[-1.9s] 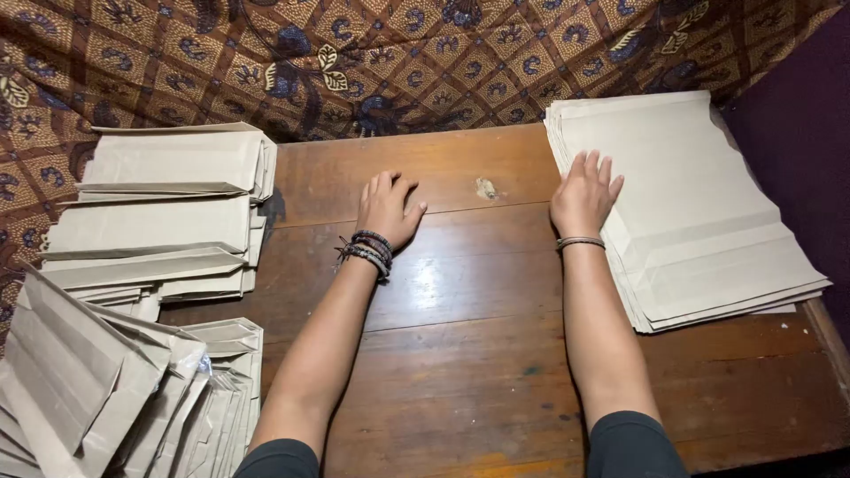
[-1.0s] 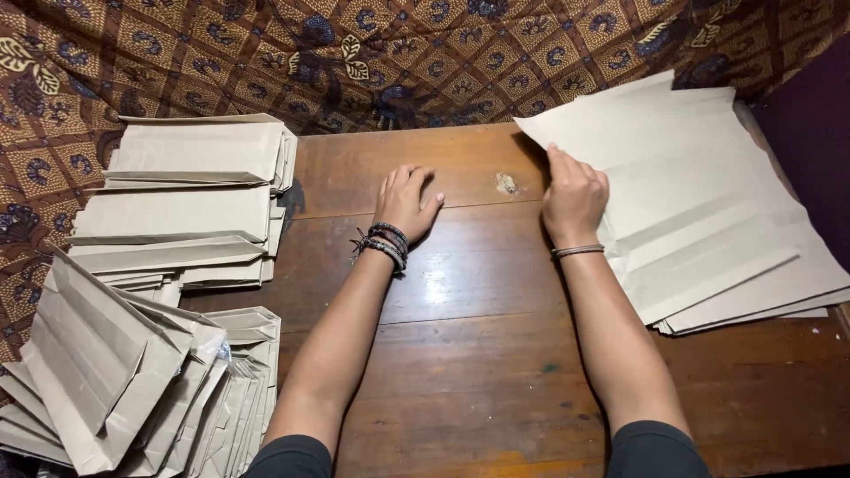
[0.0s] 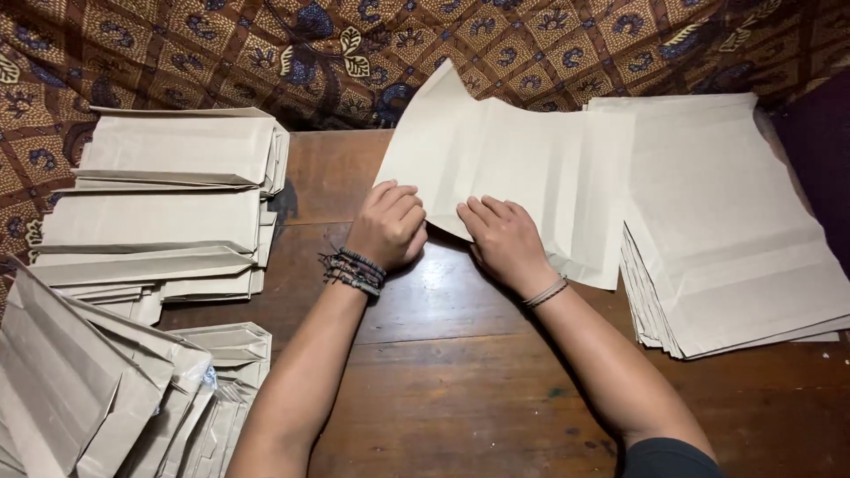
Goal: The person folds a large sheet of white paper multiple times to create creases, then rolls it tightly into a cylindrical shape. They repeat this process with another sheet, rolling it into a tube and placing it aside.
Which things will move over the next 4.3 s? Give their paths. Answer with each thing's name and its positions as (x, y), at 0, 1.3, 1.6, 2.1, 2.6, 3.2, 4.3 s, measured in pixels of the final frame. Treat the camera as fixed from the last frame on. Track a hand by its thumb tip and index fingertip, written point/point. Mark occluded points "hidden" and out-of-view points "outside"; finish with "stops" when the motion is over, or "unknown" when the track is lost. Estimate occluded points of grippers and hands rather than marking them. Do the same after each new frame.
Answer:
creased off-white paper sheet: (507, 173) (462, 168) (459, 164) (456, 166) (452, 170) (448, 171) (444, 169)
left hand: (423, 219)/(419, 220) (444, 236)/(442, 236) (450, 239)/(446, 235) (451, 241)/(448, 238) (445, 240)/(440, 239) (459, 256)/(449, 244) (464, 254)/(450, 250)
right hand: (471, 232)/(460, 207) (469, 242)/(466, 228) (477, 241)/(472, 233) (476, 246)/(473, 243) (464, 248)/(466, 247) (473, 249)/(476, 249) (489, 259)/(494, 261)

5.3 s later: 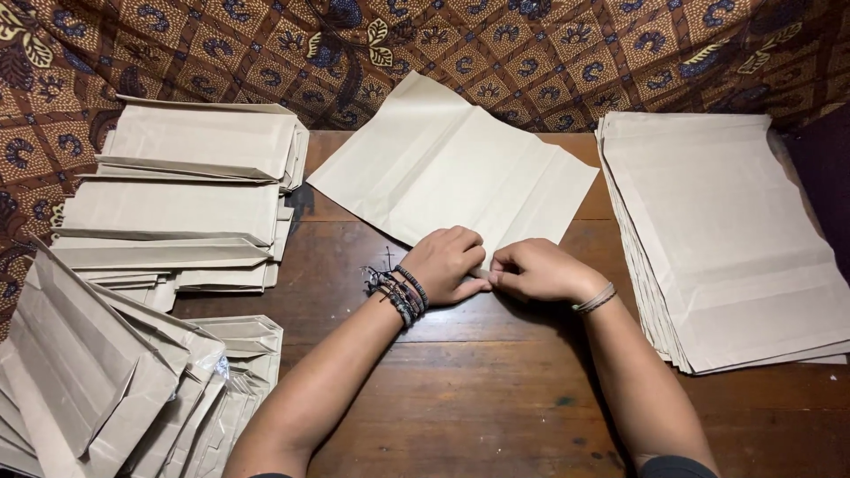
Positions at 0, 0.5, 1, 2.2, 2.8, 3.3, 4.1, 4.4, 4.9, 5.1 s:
creased off-white paper sheet: (454, 177) (447, 175) (444, 173) (471, 194) (472, 192) (469, 194) (481, 192) (481, 193) (477, 195) (470, 191)
left hand: (488, 285)/(474, 263) (476, 249)/(469, 251) (483, 263)/(461, 257) (473, 288)/(463, 288) (478, 280)/(465, 285) (481, 286)/(464, 289) (480, 301)/(455, 289) (464, 290)/(453, 273) (473, 292)/(461, 272) (465, 279)/(451, 273)
right hand: (493, 281)/(506, 283) (492, 286)/(490, 240) (493, 260)/(489, 261) (492, 292)/(483, 283) (488, 284)/(495, 287) (487, 289)/(492, 286) (495, 283)/(504, 286) (494, 286)/(500, 286) (493, 283)/(492, 281) (496, 284)/(503, 281)

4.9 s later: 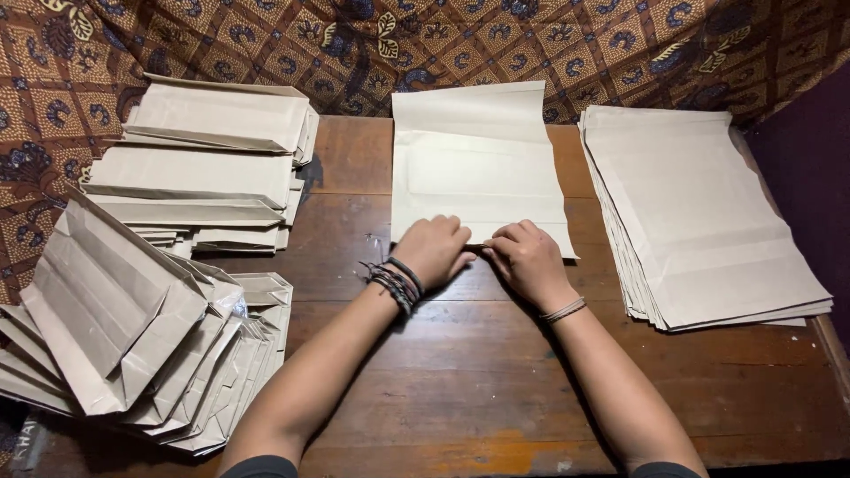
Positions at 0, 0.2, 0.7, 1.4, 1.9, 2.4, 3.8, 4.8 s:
creased off-white paper sheet: (475, 169) (470, 165) (469, 174) (455, 174) stops
left hand: (471, 258)/(460, 241) (464, 246)/(450, 243) (470, 253)/(456, 251) (463, 256)/(453, 253) (469, 267)/(454, 260) (475, 257)/(461, 260) (480, 261)/(470, 259) (477, 256)/(470, 255)
right hand: (489, 250)/(489, 249) (492, 250)/(498, 249) (490, 259)/(497, 262) (494, 264)/(497, 251) (493, 266)/(490, 249) (490, 254)/(497, 261) (487, 256)/(501, 263) (494, 256)/(497, 257)

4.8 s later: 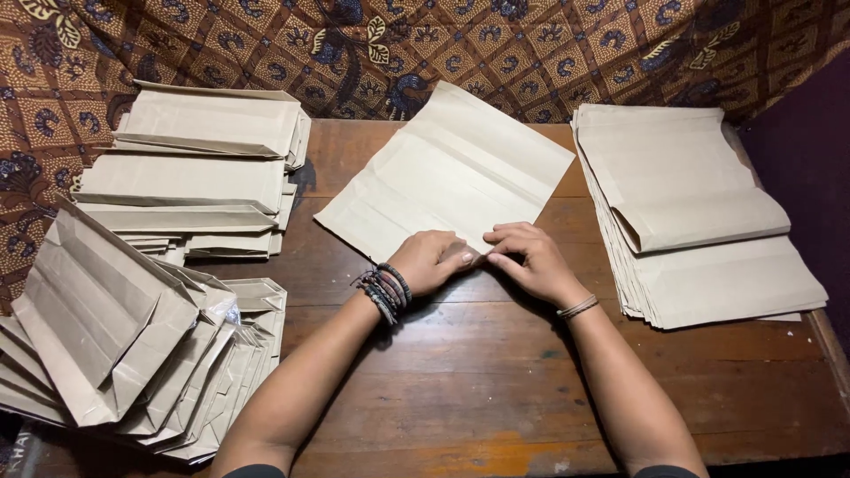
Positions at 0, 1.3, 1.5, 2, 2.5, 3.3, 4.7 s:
creased off-white paper sheet: (442, 177) (453, 186) stops
left hand: (471, 257)/(465, 257) (444, 267)/(429, 258) (431, 259)/(425, 261) (437, 255)/(430, 252) (436, 248)/(432, 244) (459, 257)/(449, 249) (473, 269)/(466, 263)
right hand: (489, 257)/(491, 258) (476, 254)/(487, 258) (472, 270)/(483, 257) (482, 257)/(486, 252) (487, 258)/(483, 251) (486, 258)/(487, 258) (491, 295)/(490, 282)

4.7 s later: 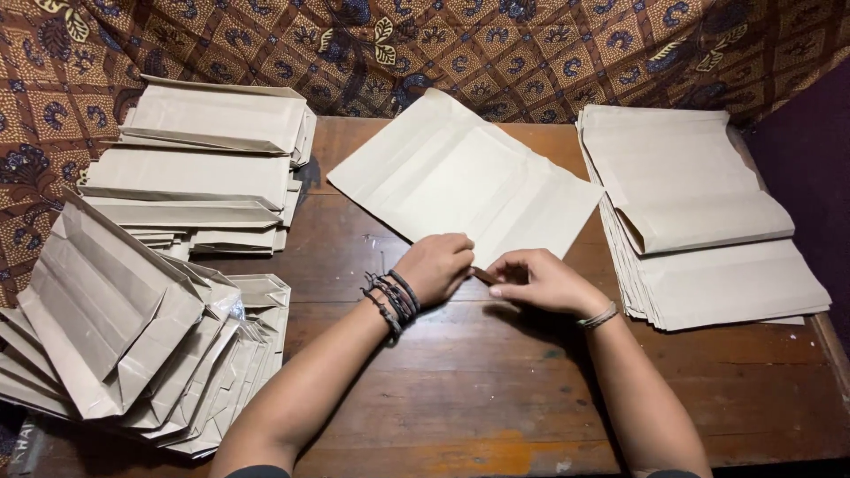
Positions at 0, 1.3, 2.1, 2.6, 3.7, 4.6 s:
creased off-white paper sheet: (461, 189) (471, 181) (474, 178) (478, 178) (500, 186) (488, 188)
left hand: (475, 270)/(468, 264) (478, 269)/(465, 270) (482, 263)/(476, 267) (473, 256)/(463, 269) (456, 286)/(452, 266) (464, 285)/(456, 270)
right hand: (493, 295)/(492, 283) (483, 291)/(492, 272) (488, 281)/(494, 265) (499, 263)/(506, 264) (504, 276)/(506, 278) (504, 283)/(507, 289)

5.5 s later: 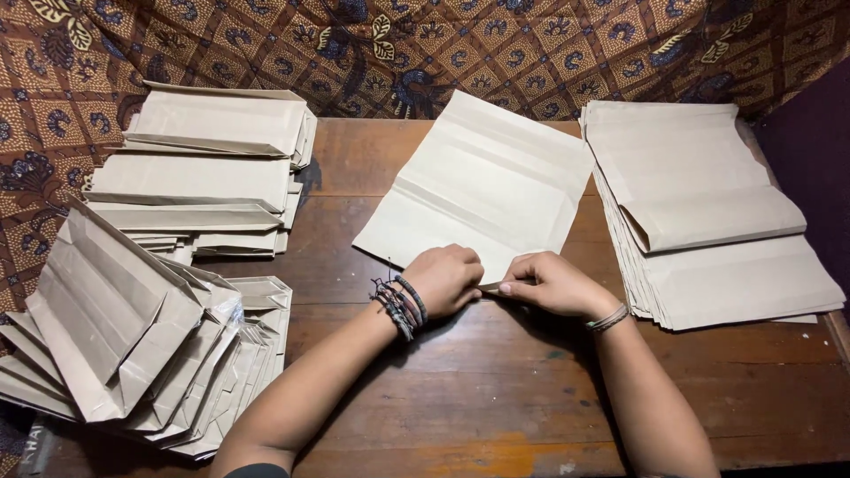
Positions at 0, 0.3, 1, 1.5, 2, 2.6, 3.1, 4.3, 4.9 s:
creased off-white paper sheet: (482, 190) (480, 188) (476, 185) (470, 186) (466, 186) (464, 185) (467, 186) (486, 192) (490, 198)
left hand: (479, 294)/(471, 284) (466, 281)/(457, 271) (474, 283)/(468, 278) (470, 282)/(462, 277) (466, 271)/(451, 270) (479, 267)/(472, 261) (495, 290)/(472, 272) (447, 295)/(443, 258) (455, 259)/(455, 257)
right hand: (504, 293)/(507, 299) (501, 290)/(508, 294) (497, 306)/(489, 271) (497, 270)/(498, 251) (501, 279)/(493, 251) (499, 270)/(499, 268) (495, 270)/(496, 270) (495, 263)/(488, 260) (496, 270)/(482, 254)

